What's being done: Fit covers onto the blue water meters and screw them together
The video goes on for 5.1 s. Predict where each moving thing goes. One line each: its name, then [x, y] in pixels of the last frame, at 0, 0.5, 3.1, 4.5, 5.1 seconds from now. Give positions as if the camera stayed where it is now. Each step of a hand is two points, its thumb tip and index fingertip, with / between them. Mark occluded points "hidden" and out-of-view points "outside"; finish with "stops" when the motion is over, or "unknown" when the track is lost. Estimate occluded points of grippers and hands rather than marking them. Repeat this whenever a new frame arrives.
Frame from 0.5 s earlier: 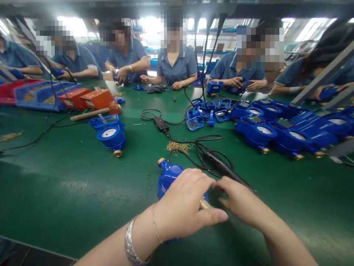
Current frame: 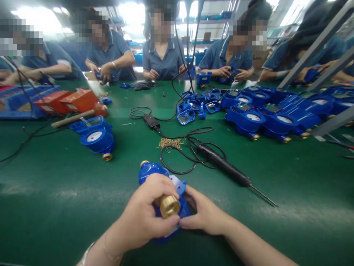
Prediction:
blue water meter with cover: [163, 199] [165, 209] hidden [66, 151] [66, 151]
blue water meter with exposed display: [246, 120] [246, 120] [246, 120] [242, 126] [183, 199]
left hand: [177, 214]/[177, 201] [158, 205]/[158, 195] unknown
right hand: [177, 227]/[171, 188] [181, 196]/[173, 178] [145, 178]/[147, 165] [252, 121]/[249, 123] [194, 202]/[194, 183]

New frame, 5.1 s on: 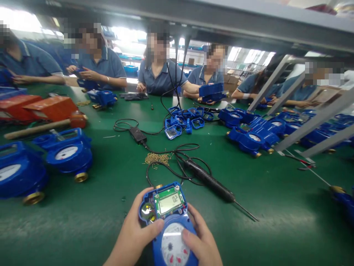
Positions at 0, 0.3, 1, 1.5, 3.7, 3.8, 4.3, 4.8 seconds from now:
blue water meter with exposed display: [170, 225] [158, 218] [151, 200] [147, 200] [148, 196] [150, 199] [151, 205] [151, 205]
blue cover with clear window: [173, 132] [173, 132] [173, 132] [173, 132] [175, 133] [174, 132] [136, 162] [140, 148]
left hand: [163, 215]/[152, 190] [156, 214]/[150, 189] [152, 217]/[150, 190] [153, 213]/[150, 188] [125, 200]/[142, 187] [128, 200]/[142, 187] [109, 167]/[109, 159] [119, 143]/[129, 141]
right hand: [183, 228]/[182, 203] [176, 221]/[179, 199] [162, 201]/[154, 189] [157, 198]/[157, 185] [170, 131]/[172, 127] [172, 129]/[174, 126] [136, 149]/[137, 155] [152, 139]/[149, 136]

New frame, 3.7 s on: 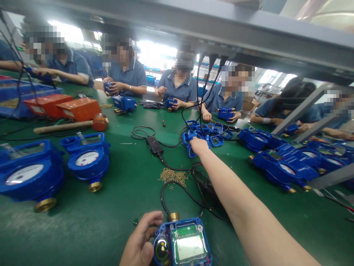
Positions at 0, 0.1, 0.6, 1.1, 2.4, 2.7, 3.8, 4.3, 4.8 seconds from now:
blue water meter with exposed display: [183, 248] [184, 251] [186, 263] stops
blue cover with clear window: [194, 150] [193, 150] [160, 187] [170, 174] [176, 201] [177, 204] [180, 221] [168, 233] [160, 243]
left hand: [147, 238]/[160, 215] [149, 239]/[159, 215] [136, 195]/[131, 178] [151, 167]/[157, 162] [154, 184]/[159, 175] [154, 186]/[159, 181] [155, 214]/[167, 204] [161, 204]/[161, 211] [166, 190]/[163, 205]
right hand: [189, 147]/[191, 143] [191, 146]/[193, 142] [163, 171]/[162, 178] [185, 164]/[177, 158] [187, 174]/[176, 173] [186, 176]/[175, 177] [181, 187]/[175, 188] [168, 198]/[160, 202] [164, 192]/[160, 185]

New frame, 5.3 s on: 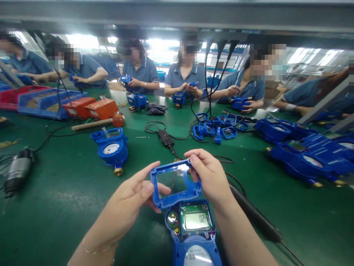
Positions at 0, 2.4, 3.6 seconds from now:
blue water meter with exposed display: [192, 235] [192, 235] [194, 252]
blue cover with clear window: [175, 183] [289, 251] [187, 222]
right hand: [189, 154]/[184, 157] outside/[253, 209] [198, 242]/[180, 203]

